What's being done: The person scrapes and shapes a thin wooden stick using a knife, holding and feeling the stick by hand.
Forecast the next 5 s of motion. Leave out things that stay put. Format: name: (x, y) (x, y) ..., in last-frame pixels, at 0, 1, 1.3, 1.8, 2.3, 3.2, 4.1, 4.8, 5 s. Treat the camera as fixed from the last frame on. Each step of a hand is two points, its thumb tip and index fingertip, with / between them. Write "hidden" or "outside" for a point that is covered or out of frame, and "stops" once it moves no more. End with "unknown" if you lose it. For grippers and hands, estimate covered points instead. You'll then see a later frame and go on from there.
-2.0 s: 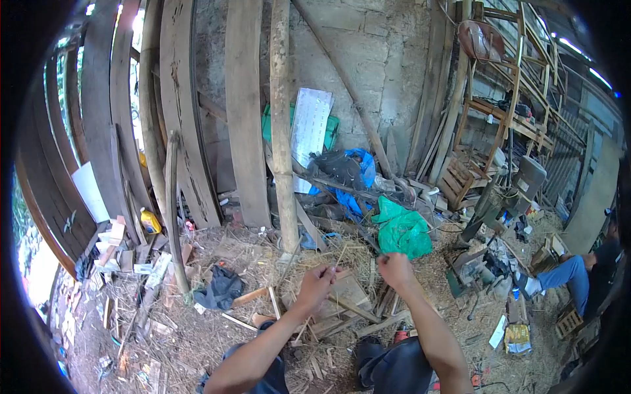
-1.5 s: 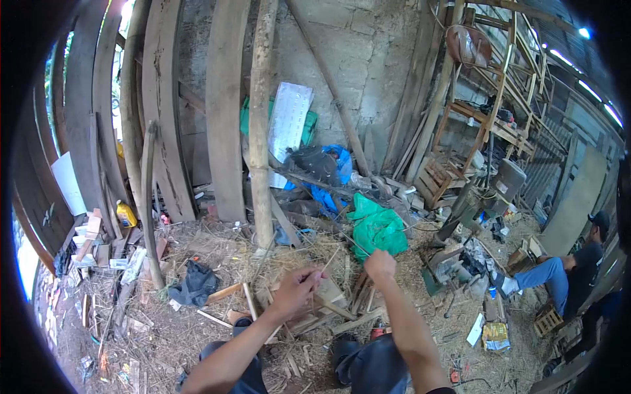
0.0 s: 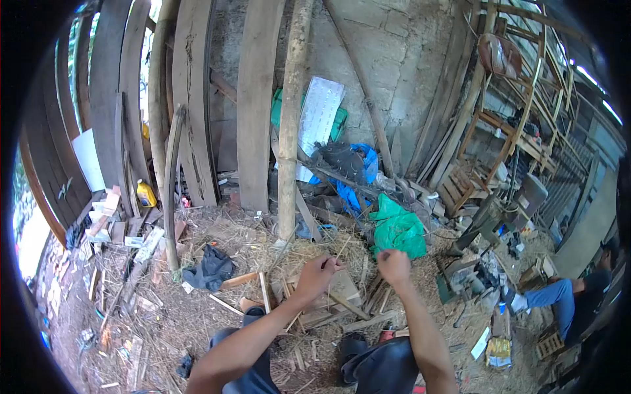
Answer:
thin wooden stick: (335, 261) (347, 268) (338, 261) (338, 261) (340, 265) (343, 270) (345, 264) (329, 249) (325, 256)
knife with dark handle: (376, 252) (389, 256) (360, 253) (375, 249) (380, 242) (380, 245) (353, 260) (353, 254) (357, 251)
left hand: (335, 261)/(338, 264) (345, 267)/(349, 272) (336, 261)/(340, 265) (336, 263)/(339, 270) (339, 263)/(341, 270) (345, 266)/(348, 273) (343, 262)/(347, 270) (329, 244)/(327, 243) (321, 243)/(320, 243)
right hand: (382, 255)/(384, 256) (394, 263)/(397, 267) (369, 253)/(370, 254) (385, 255)/(387, 256) (391, 256)/(395, 261) (384, 254)/(387, 258) (365, 262)/(364, 260) (342, 263)/(344, 267) (344, 265)/(344, 267)

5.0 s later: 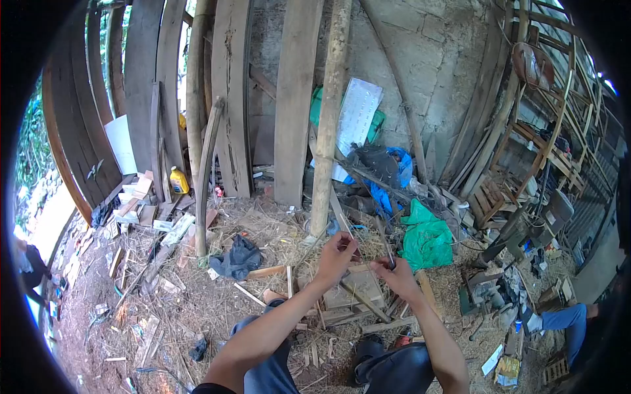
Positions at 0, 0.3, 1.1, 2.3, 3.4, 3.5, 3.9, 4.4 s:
thin wooden stick: (357, 254) (364, 268) (401, 228) (406, 259) (399, 234) (398, 239) (402, 241) (403, 258)
knife with dark handle: (388, 252) (392, 263) (375, 259) (425, 254) (388, 251) (395, 249) (422, 260) (411, 255)
left hand: (355, 241)/(354, 241) (347, 233)/(347, 233) (379, 263)/(380, 269) (385, 276)/(383, 283) (379, 260)/(379, 266) (382, 264)/(381, 271) (378, 271)/(374, 278) (383, 281)/(380, 287)
right hand: (374, 264)/(374, 267) (382, 267)/(387, 267) (387, 264)/(386, 263) (434, 265)/(434, 268) (401, 256)/(402, 259) (406, 260)/(408, 259) (427, 262)/(429, 264) (413, 260)/(414, 264)

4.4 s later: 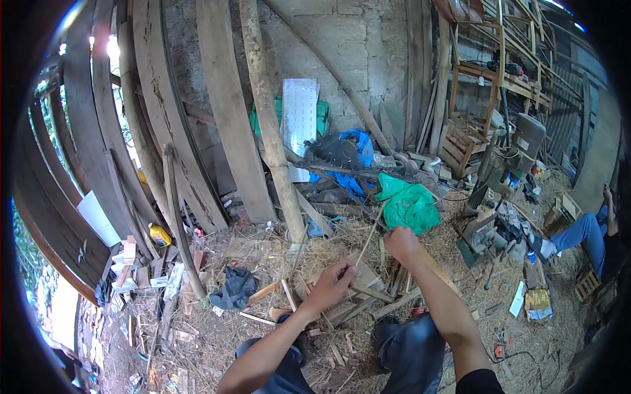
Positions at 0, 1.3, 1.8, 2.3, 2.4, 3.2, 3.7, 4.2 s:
thin wooden stick: (368, 240) (335, 203) (351, 219) (357, 213) (356, 212) (354, 215) (354, 220) (357, 237)
knife with dark handle: (384, 231) (363, 243) (357, 235) (346, 246) (347, 245) (350, 244) (353, 242) (359, 243)
left hand: (355, 269)/(355, 275) (329, 245)/(334, 250) (341, 254)/(345, 261) (345, 250)/(348, 259) (345, 250)/(348, 257) (342, 249)/(343, 256) (349, 254)/(350, 263) (356, 263)/(356, 271)
right hand: (387, 236)/(391, 239) (364, 241)/(368, 242) (371, 239)/(373, 239) (364, 243)/(365, 244) (364, 243)/(367, 243) (365, 242)/(366, 242) (367, 243)/(370, 244) (372, 244)/(377, 244)

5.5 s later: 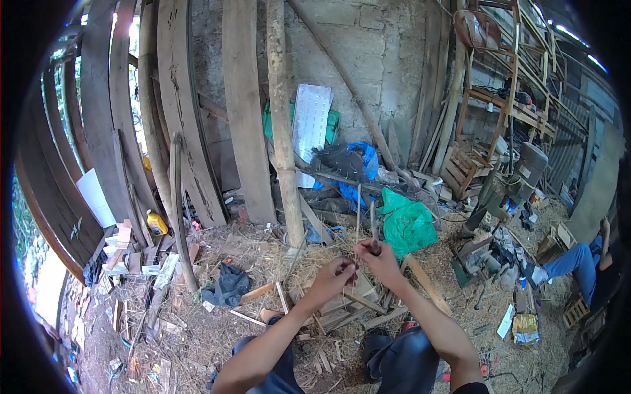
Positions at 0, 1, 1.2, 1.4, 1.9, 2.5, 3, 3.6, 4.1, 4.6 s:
thin wooden stick: (357, 236) (360, 253) (356, 249) (355, 249) (357, 248) (358, 251) (360, 253) (360, 257) (360, 264) (355, 253)
knife with dark handle: (374, 230) (378, 245) (351, 262) (350, 260) (351, 261) (354, 259) (362, 254) (364, 252) (385, 242) (355, 260)
left hand: (354, 265)/(355, 269) (351, 272)/(355, 268) (350, 268)/(354, 267) (349, 268)/(353, 261) (349, 268)/(355, 256) (348, 268)/(355, 256) (353, 269)/(359, 257) (354, 270)/(359, 257) (353, 278)/(359, 264) (350, 269)/(353, 261)
right hand: (360, 245)/(360, 246) (387, 251)/(390, 253) (361, 263)/(360, 260) (363, 261)/(363, 259) (363, 262)/(364, 261) (365, 258)/(365, 256) (374, 254)/(374, 251) (380, 254)/(379, 250) (400, 249)/(404, 251) (367, 260)/(366, 258)

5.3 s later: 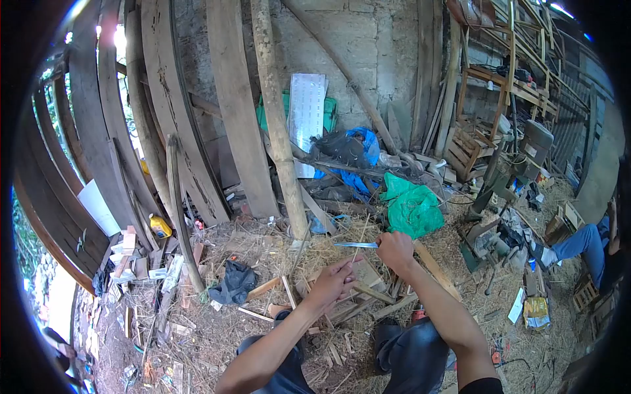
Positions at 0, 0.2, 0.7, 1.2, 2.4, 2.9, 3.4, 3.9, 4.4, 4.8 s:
thin wooden stick: (354, 257) (366, 263) (358, 246) (363, 264) (353, 249) (351, 249) (359, 247) (356, 251) (353, 246) (356, 255)
knife with dark handle: (363, 245) (392, 226) (350, 252) (388, 231) (356, 247) (353, 250) (359, 251) (368, 240) (361, 242) (362, 238)
left hand: (352, 265)/(360, 257) (358, 274)/(369, 268) (355, 263)/(363, 260) (358, 274)/(365, 271) (350, 263)/(355, 251) (348, 259)/(353, 243) (353, 263)/(360, 249) (352, 260)/(358, 245) (347, 259)/(352, 243) (351, 260)/(358, 245)
right hand: (380, 243)/(380, 243) (403, 237)/(407, 240) (367, 254)/(369, 255) (398, 237)/(401, 240) (365, 248)/(369, 250) (369, 249)/(368, 248) (371, 251)/(372, 251) (383, 243)/(385, 241) (376, 243)/(377, 241) (377, 242)/(377, 240)

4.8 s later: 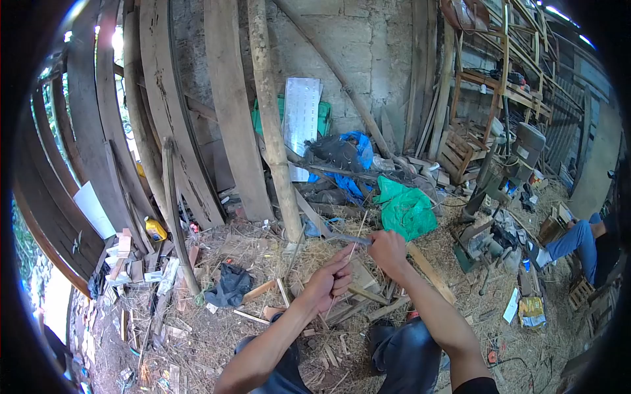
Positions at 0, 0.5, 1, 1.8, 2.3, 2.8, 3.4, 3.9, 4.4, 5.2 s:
thin wooden stick: (350, 255) (348, 251) (347, 252) (350, 261) (349, 260) (348, 256) (352, 260) (346, 263) (346, 264) (339, 263)
knife with dark handle: (356, 239) (367, 240) (351, 244) (404, 235) (365, 237) (363, 238) (351, 254) (369, 241) (391, 235) (369, 234)
left hand: (345, 260)/(352, 246) (344, 257)/(352, 242) (343, 258)/(349, 242) (348, 269)/(354, 253) (347, 267)/(351, 253) (346, 263)/(353, 250) (349, 264)/(357, 269) (344, 265)/(349, 273) (344, 269)/(350, 277) (340, 264)/(342, 264)
right hand: (371, 243)/(370, 241) (376, 239)/(379, 238) (367, 243)/(367, 245) (410, 241)/(415, 242) (377, 241)/(378, 240) (376, 242)/(375, 242) (365, 251)/(365, 248) (380, 245)/(383, 244) (397, 242)/(402, 243) (381, 238)/(386, 240)

